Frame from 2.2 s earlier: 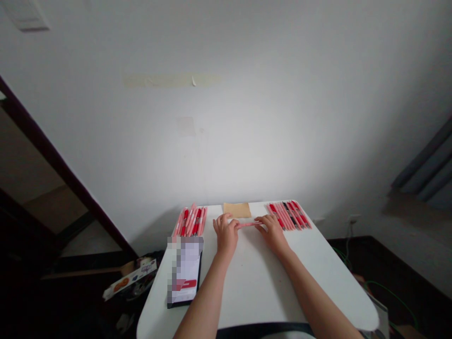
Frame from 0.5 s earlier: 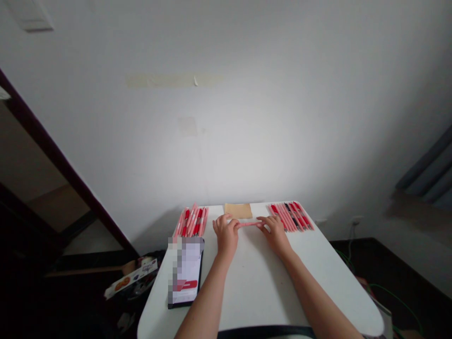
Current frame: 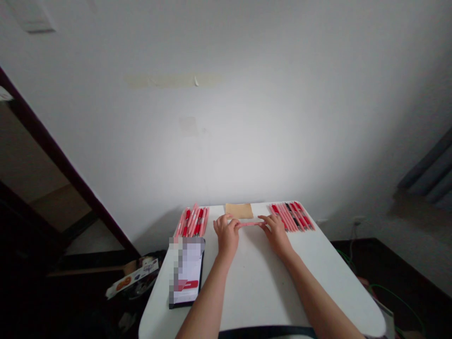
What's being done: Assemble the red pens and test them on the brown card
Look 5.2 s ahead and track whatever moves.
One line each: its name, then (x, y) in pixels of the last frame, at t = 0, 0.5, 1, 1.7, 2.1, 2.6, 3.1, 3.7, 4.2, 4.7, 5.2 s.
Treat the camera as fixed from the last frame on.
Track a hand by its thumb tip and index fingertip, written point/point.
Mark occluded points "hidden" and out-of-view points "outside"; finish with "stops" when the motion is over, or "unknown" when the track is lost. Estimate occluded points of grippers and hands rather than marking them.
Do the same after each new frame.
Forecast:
red pen: (249, 224) (250, 224) (249, 225) (249, 225) (250, 224) (249, 223) (249, 224) (250, 224) (251, 224) (255, 222) (268, 225)
left hand: (239, 224)/(240, 225) (239, 224)/(240, 225) (239, 224)/(240, 225) (242, 225)/(241, 224) (241, 225)/(241, 225) (240, 225)/(240, 225) (241, 226)/(241, 225) (238, 224)/(239, 225) (239, 224)/(239, 226) (243, 226)/(242, 224) (250, 228)/(246, 225)
right hand: (261, 223)/(258, 218) (260, 224)/(259, 219) (260, 224)/(258, 219) (263, 222)/(259, 220) (262, 222)/(259, 222) (262, 222)/(260, 221) (262, 223)/(260, 223) (263, 222)/(260, 221) (264, 221)/(261, 223) (267, 219)/(265, 219) (285, 211)/(271, 216)

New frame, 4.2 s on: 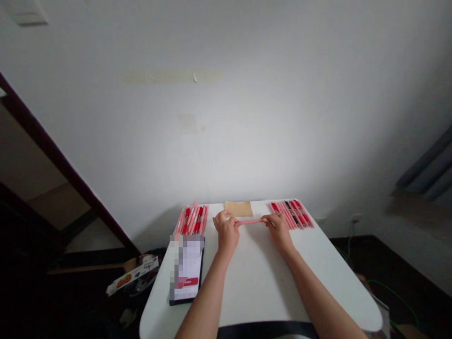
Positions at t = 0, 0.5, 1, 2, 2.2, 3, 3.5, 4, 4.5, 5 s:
red pen: (251, 222) (254, 220) (267, 223) (270, 225) (270, 226) (270, 225) (271, 225) (272, 225) (272, 225) (273, 221)
left hand: (238, 222)/(239, 224) (242, 224)/(241, 222) (249, 226)/(245, 223) (241, 224)/(240, 224) (241, 225)/(241, 224) (241, 226)/(241, 225) (241, 226)/(241, 225) (241, 227)/(240, 221) (237, 226)/(232, 216) (237, 227)/(236, 218)
right hand: (263, 218)/(261, 220) (267, 217)/(264, 216) (284, 209)/(270, 214) (282, 212)/(281, 218) (282, 211)/(280, 218) (283, 211)/(281, 217) (285, 212)/(283, 218) (287, 209)/(282, 216) (285, 210)/(281, 215) (282, 210)/(277, 210)

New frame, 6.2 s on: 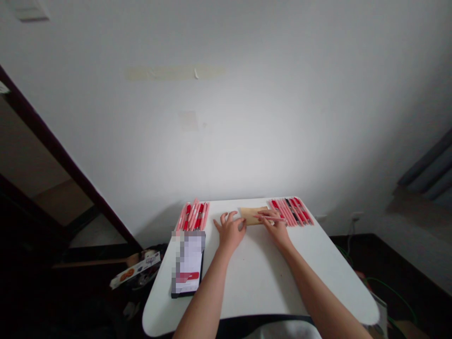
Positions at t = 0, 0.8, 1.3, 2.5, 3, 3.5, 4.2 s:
red pen: (271, 218) (267, 218) (263, 219) (268, 217) (278, 212) (279, 210) (278, 218)
right hand: (261, 217)/(259, 216) (256, 223)/(256, 225) (254, 224)/(252, 225) (256, 222)/(257, 225) (266, 213)/(262, 218) (271, 211)/(269, 204) (294, 206)/(284, 220)

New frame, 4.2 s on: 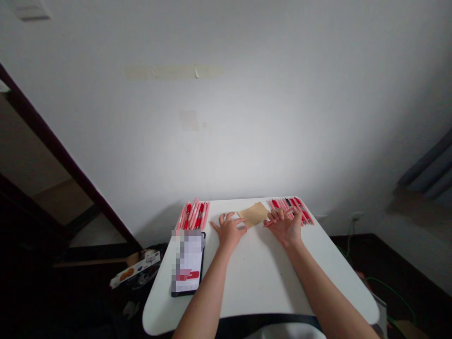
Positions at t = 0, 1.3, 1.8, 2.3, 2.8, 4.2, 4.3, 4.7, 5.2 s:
red pen: (278, 218) (283, 203) (271, 210) stops
brown card: (254, 214) (253, 214) (250, 213) (247, 212) (246, 212) (239, 207) stops
left hand: (245, 229)/(245, 220) (246, 227)/(245, 220) (245, 226)/(242, 220) (241, 225)/(239, 219) (240, 224)/(239, 219) (232, 219)/(229, 211) (232, 219)/(229, 211) (233, 219)/(229, 209) (217, 216)/(218, 212)
right hand: (294, 206)/(285, 220) (283, 207)/(283, 203) (274, 212)/(273, 214) (274, 216)/(272, 216) (277, 215)/(273, 215) (252, 224)/(250, 215) (252, 224)/(250, 215) (253, 224)/(249, 214) (245, 224)/(239, 219)

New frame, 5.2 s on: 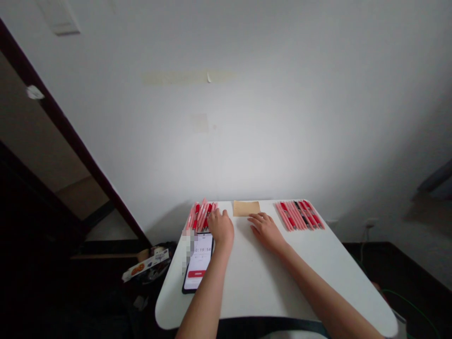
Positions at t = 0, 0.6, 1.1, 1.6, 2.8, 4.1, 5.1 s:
red pen: hidden (214, 210) (214, 209) (221, 207) (255, 221) (258, 219) (260, 218)
left hand: (225, 217)/(226, 213) (215, 215)/(218, 215) (214, 213)/(216, 212) (222, 213)/(225, 209) (250, 223)/(259, 220) (246, 219)/(249, 219) (249, 220)/(250, 217)
right hand: (253, 226)/(247, 220) (242, 225)/(236, 221) (245, 224)/(238, 220) (251, 222)/(244, 217) (267, 220)/(262, 219) (274, 217)/(269, 216) (276, 216)/(272, 215)

